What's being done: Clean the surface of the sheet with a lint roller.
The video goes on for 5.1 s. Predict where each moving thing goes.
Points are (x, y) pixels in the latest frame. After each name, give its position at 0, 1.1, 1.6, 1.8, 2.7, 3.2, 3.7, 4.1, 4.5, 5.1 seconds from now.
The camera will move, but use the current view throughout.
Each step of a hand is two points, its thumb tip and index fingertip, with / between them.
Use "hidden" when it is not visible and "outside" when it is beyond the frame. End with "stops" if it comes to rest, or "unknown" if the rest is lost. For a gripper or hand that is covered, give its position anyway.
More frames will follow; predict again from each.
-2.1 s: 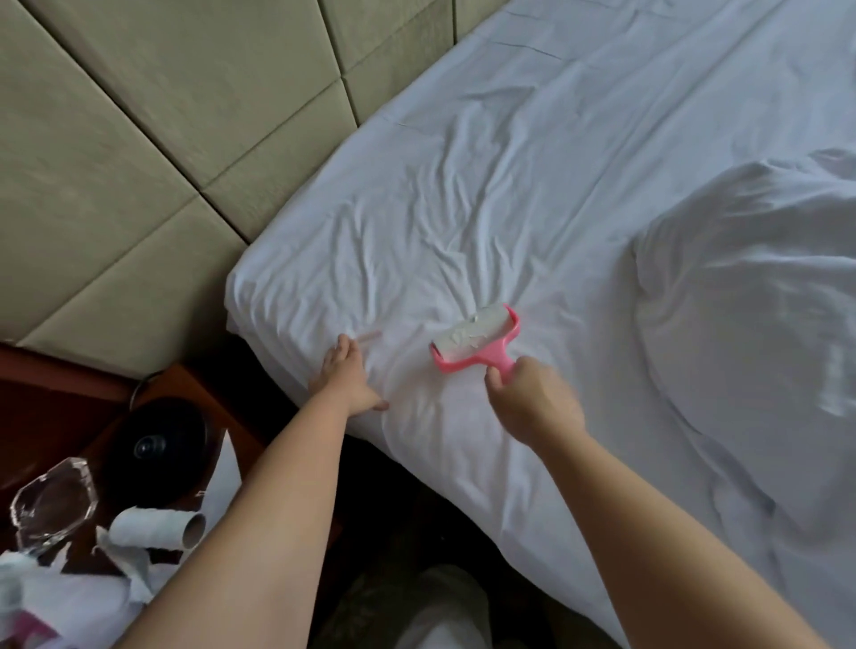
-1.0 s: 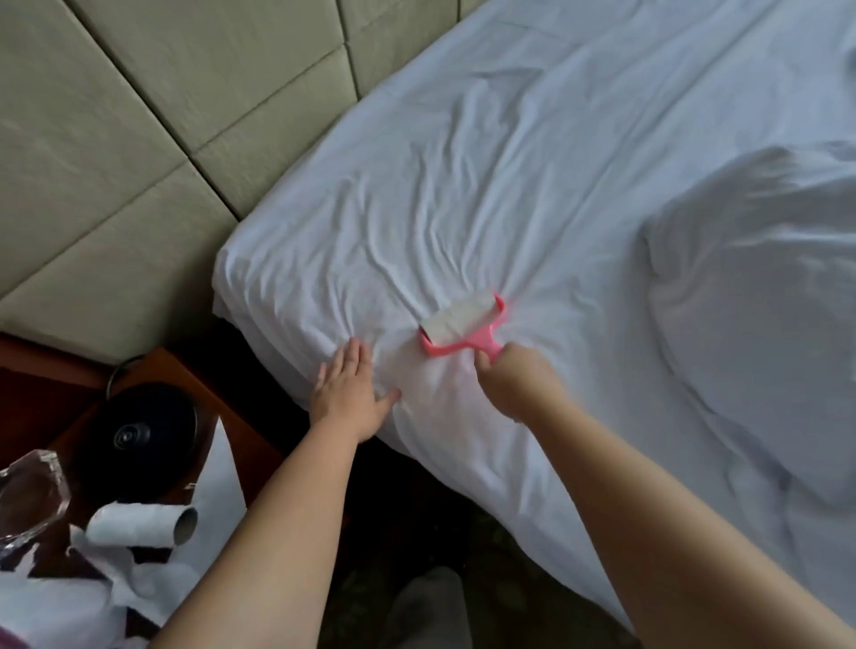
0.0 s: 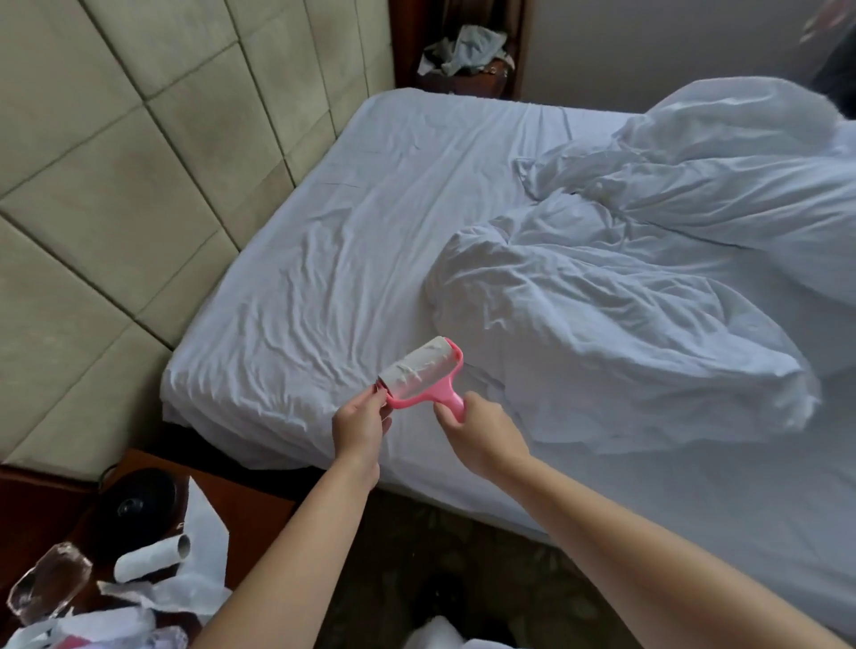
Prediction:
pink lint roller: (424, 376) (777, 458) outside outside outside outside outside outside outside outside
left hand: (383, 391)/(387, 382) (737, 450)/(748, 445) outside outside outside outside outside outside outside outside
right hand: (441, 400)/(457, 422) (814, 511)/(803, 539) outside outside outside outside outside outside outside outside

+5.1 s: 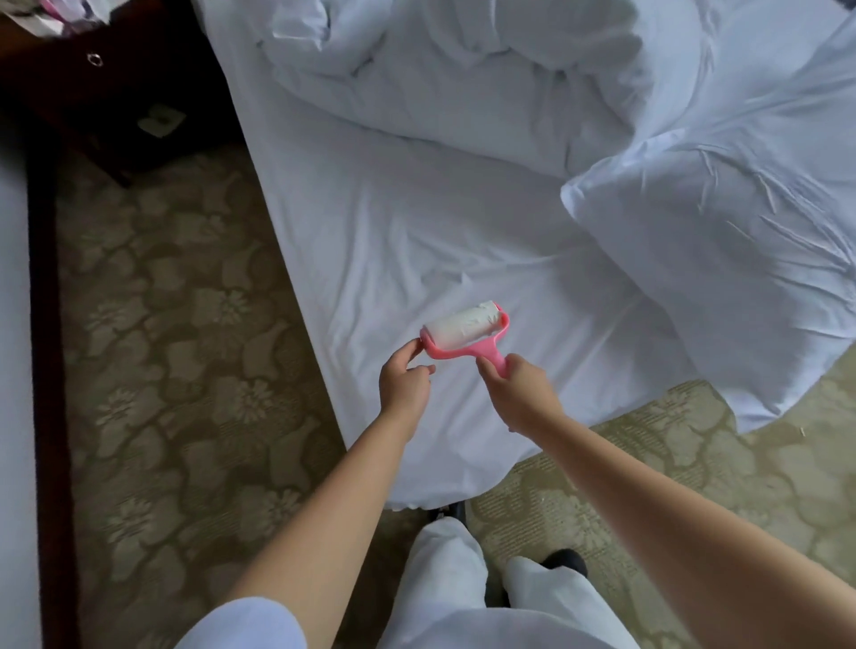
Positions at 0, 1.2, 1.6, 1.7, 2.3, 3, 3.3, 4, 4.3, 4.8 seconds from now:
pink lint roller: (467, 333) (379, 239) (356, 207) (349, 198) (345, 194) (411, 271) (452, 320) (449, 370) (428, 349) (372, 280)
left hand: (418, 367)/(423, 335) (397, 302)/(329, 274) (392, 278)/(320, 258) (389, 274)/(318, 254) (386, 269)/(318, 252) (410, 327)/(352, 290) (446, 376)/(391, 327) (406, 428)/(399, 431) (404, 410)/(363, 387) (364, 340)/(308, 340)
right hand: (478, 355)/(494, 383) (385, 247)/(401, 261) (361, 215)/(377, 229) (357, 208)/(372, 222) (353, 203)/(369, 216) (422, 282)/(435, 295) (460, 330)/(473, 344) (458, 381)/(472, 394) (441, 357)/(456, 372) (379, 287)/(398, 299)

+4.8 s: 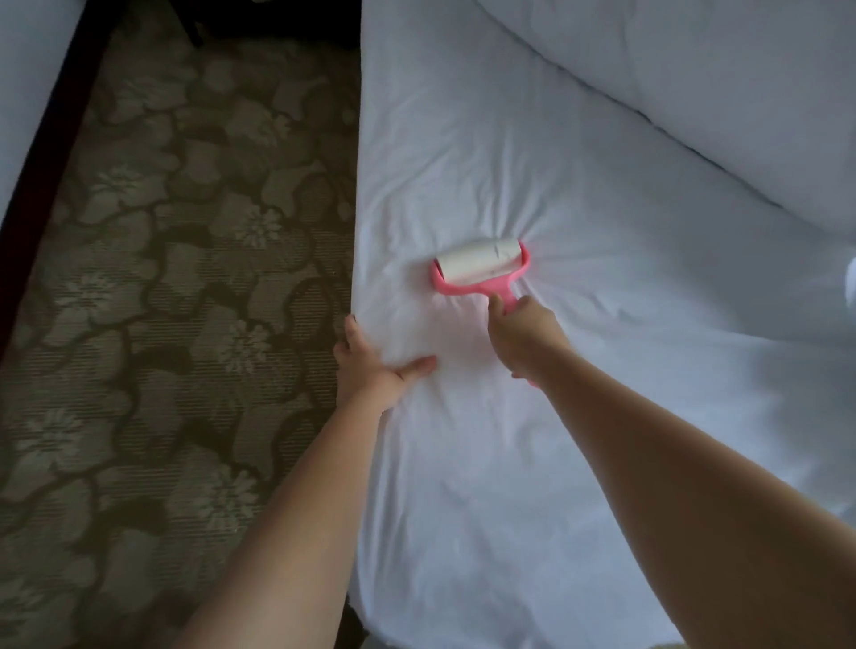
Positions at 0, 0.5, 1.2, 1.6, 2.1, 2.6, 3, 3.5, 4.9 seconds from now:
pink lint roller: (481, 270) (466, 237) (560, 458) (608, 588) (585, 544) (535, 421) (489, 321) (527, 404) (632, 316)
left hand: (433, 354)/(349, 317) (413, 324)/(364, 326) (449, 490)/(350, 455) (479, 575)/(364, 511) (521, 596)/(377, 496) (492, 511)/(370, 411) (476, 463)/(360, 377) (474, 461)/(367, 381) (600, 408)/(518, 296)
right hand: (492, 286)/(504, 312) (477, 258)/(492, 283) (577, 499)/(581, 512) (628, 637)/(632, 645) (607, 589)/(614, 596) (553, 445)/(564, 462) (506, 345)/(520, 361) (544, 434)/(555, 448) (636, 340)/(627, 368)

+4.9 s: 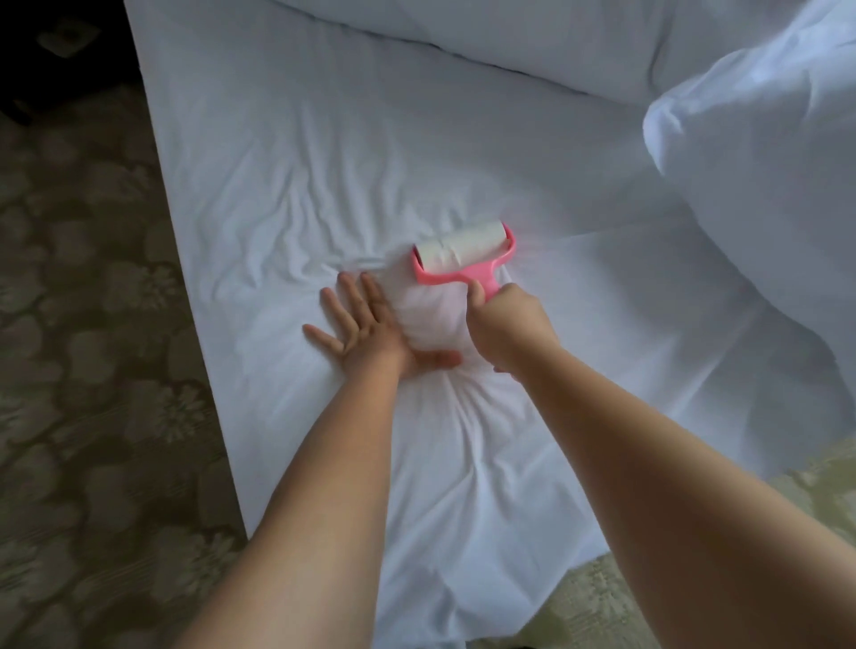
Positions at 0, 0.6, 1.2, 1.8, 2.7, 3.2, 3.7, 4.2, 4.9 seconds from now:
pink lint roller: (464, 256) (430, 167) (450, 198) (403, 88) (469, 162) (522, 215) (473, 140) (448, 95) (563, 299)
left hand: (469, 357)/(361, 273) (450, 282)/(360, 208) (447, 280)/(361, 196) (436, 218)/(347, 149) (473, 277)/(398, 200) (494, 285)/(408, 208) (468, 249)/(393, 168) (462, 230)/(384, 157) (497, 396)/(429, 291)
right hand: (472, 278)/(483, 308) (438, 186)/(452, 217) (460, 215)/(471, 249) (413, 104)/(430, 138) (489, 185)/(504, 215) (541, 247)/(563, 273) (482, 152)/(498, 182) (461, 111)/(477, 142) (587, 326)/(600, 358)

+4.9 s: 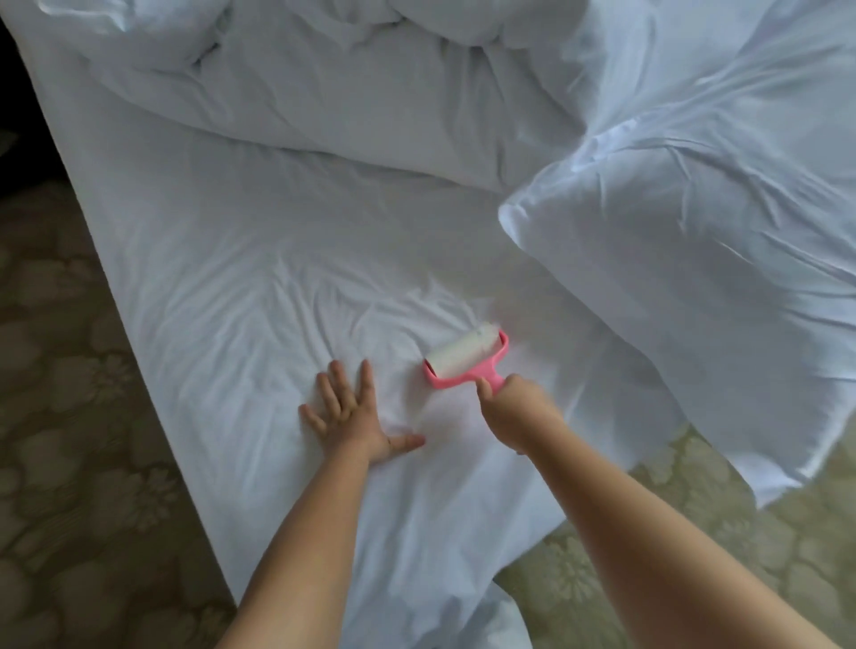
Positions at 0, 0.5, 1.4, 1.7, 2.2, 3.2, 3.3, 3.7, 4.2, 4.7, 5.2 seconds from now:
pink lint roller: (467, 359) (545, 493) (663, 529) outside outside outside outside outside outside outside outside
left hand: (429, 445)/(363, 365) (448, 531)/(411, 453) (576, 498)/(593, 509) outside outside outside outside outside outside outside outside
right hand: (485, 380)/(504, 400) (564, 511)/(581, 533) (717, 612)/outside outside outside outside outside outside outside outside outside

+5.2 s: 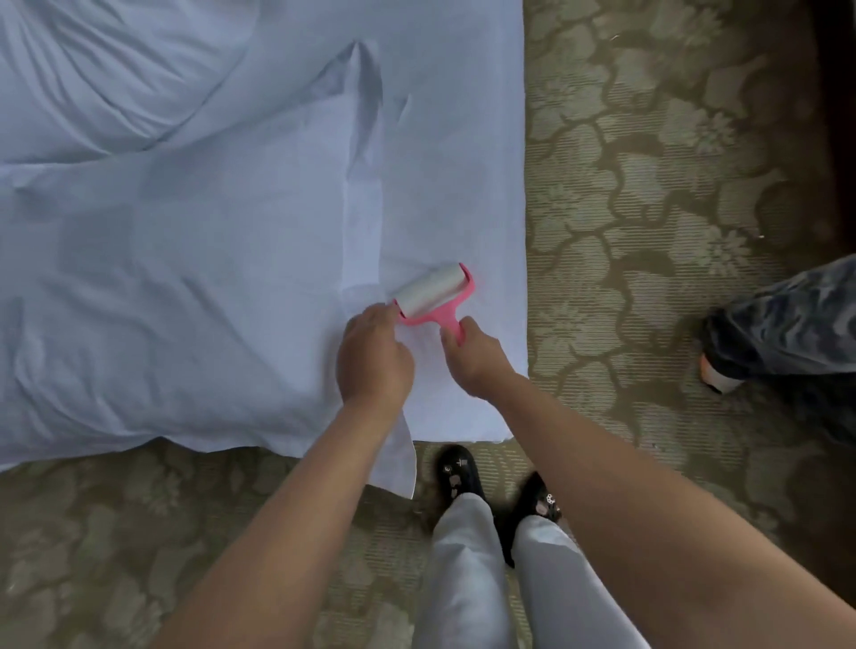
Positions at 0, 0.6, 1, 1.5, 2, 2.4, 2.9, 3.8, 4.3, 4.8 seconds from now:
pink lint roller: (435, 297) (435, 305) (462, 366) (424, 250) (446, 160) (415, 106) (375, 72) (342, 96) (287, 67) (305, 76)
white pillow: (181, 288) (181, 288) (181, 288) (178, 308) (198, 310) (183, 323) (170, 331) (164, 310) (173, 318) (154, 323)
left hand: (388, 338)/(390, 303) (376, 358)/(385, 332) (384, 366)/(392, 339) (358, 292)/(360, 271) (407, 176)/(421, 180) (344, 125)/(346, 81) (352, 120)/(345, 149) (334, 119)/(301, 128) (328, 131)/(319, 148) (316, 122)/(306, 133)
right hand: (446, 332)/(455, 351) (443, 339)/(454, 357) (465, 383)/(475, 402) (438, 270)/(448, 306) (460, 173)/(469, 203) (427, 114)/(440, 142) (386, 79)/(407, 109) (350, 90)/(377, 121) (309, 68)/(319, 92) (319, 75)/(343, 106)

